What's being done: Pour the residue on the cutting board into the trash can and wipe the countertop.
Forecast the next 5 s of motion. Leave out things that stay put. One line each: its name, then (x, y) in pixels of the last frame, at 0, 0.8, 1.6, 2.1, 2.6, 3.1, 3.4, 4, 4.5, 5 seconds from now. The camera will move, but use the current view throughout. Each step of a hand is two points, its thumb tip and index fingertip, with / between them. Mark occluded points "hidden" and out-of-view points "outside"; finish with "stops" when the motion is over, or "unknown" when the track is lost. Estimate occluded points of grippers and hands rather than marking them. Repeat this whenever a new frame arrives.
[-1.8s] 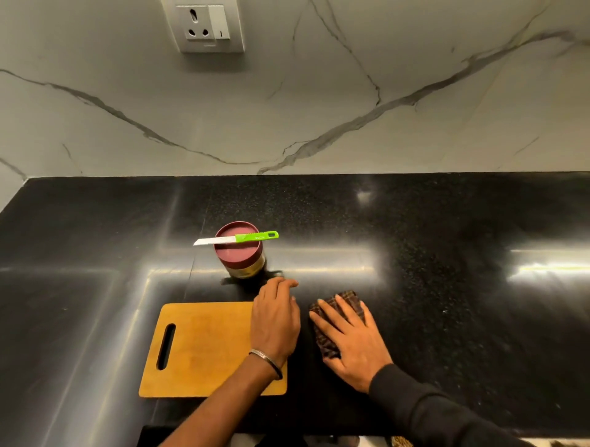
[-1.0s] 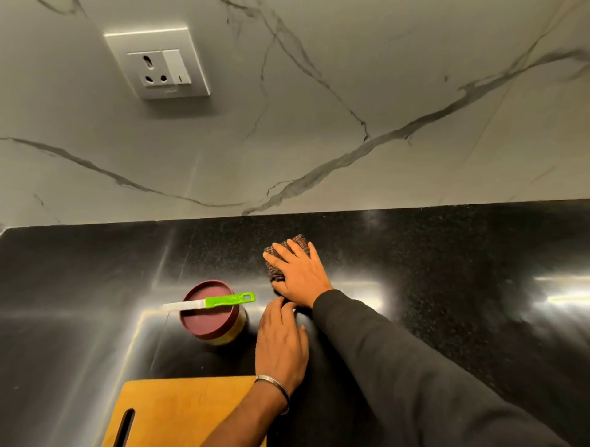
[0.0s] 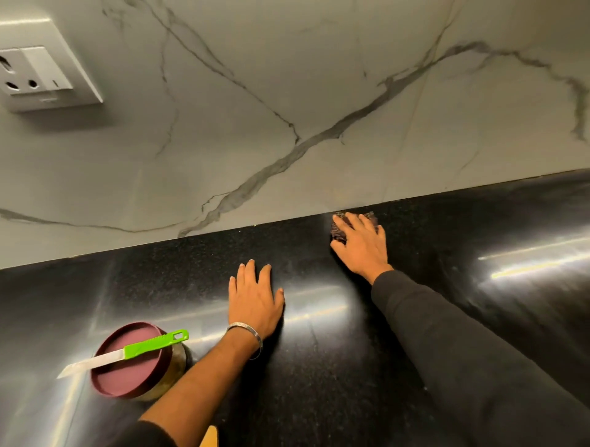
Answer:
dark brown plaid cloth: (354, 228) (323, 326) outside outside (384, 398) outside outside outside outside outside
left hand: (280, 285)/(265, 262) (268, 305)/(270, 281) (391, 354)/(382, 321) (353, 353)/(355, 328) (344, 362)/(341, 329) outside/(467, 438) (346, 412)/(339, 371) outside/(449, 439) outside (344, 431)/(336, 417)
right hand: (334, 240)/(338, 217) (309, 341)/(305, 306) (542, 421)/(582, 400) outside/(429, 414) (356, 409)/(365, 367) outside outside outside outside (375, 440)/(373, 409)

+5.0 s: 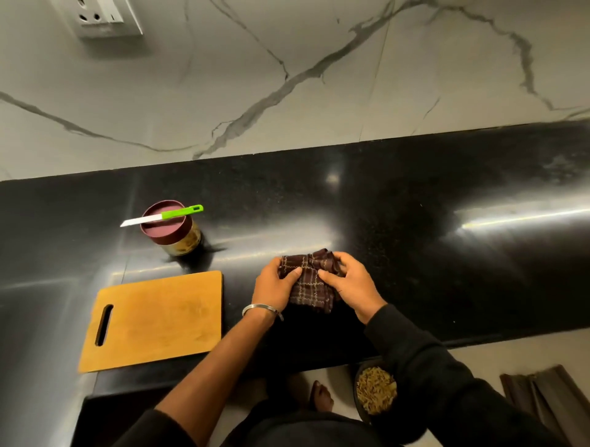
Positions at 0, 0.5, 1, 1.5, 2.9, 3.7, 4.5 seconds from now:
dark brown plaid cloth: (310, 279) (298, 267) (299, 206) (292, 152) (295, 159) stops
jar with maroon lid: (171, 229) (171, 229) (171, 229) (171, 229) (171, 229) (177, 221) (242, 152)
knife with green handle: (162, 216) (162, 216) (162, 216) (162, 216) (162, 216) (168, 212) (237, 142)
left hand: (301, 267)/(297, 262) (289, 263)/(280, 260) (278, 220)/(273, 200) (287, 168)/(281, 155) (239, 234)/(229, 223) (185, 242)/(158, 220) (247, 170)/(229, 152)
right hand: (320, 273)/(322, 260) (308, 263)/(321, 261) (312, 210)/(320, 196) (307, 166)/(304, 150) (242, 227)/(242, 199) (184, 240)/(191, 223) (241, 169)/(248, 156)

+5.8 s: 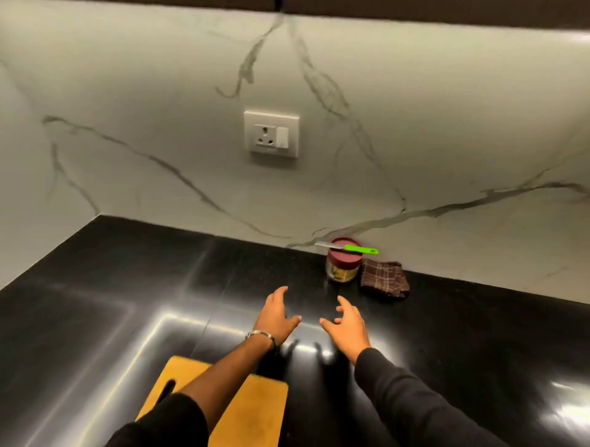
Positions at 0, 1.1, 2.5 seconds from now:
wooden cutting board: (219, 408) (212, 430) (345, 317)
left hand: (300, 318)/(285, 287) (181, 385)/(162, 388) (316, 302)/(301, 302)
right hand: (321, 322)/(339, 297) (268, 424)/(276, 414) (377, 306)/(404, 304)

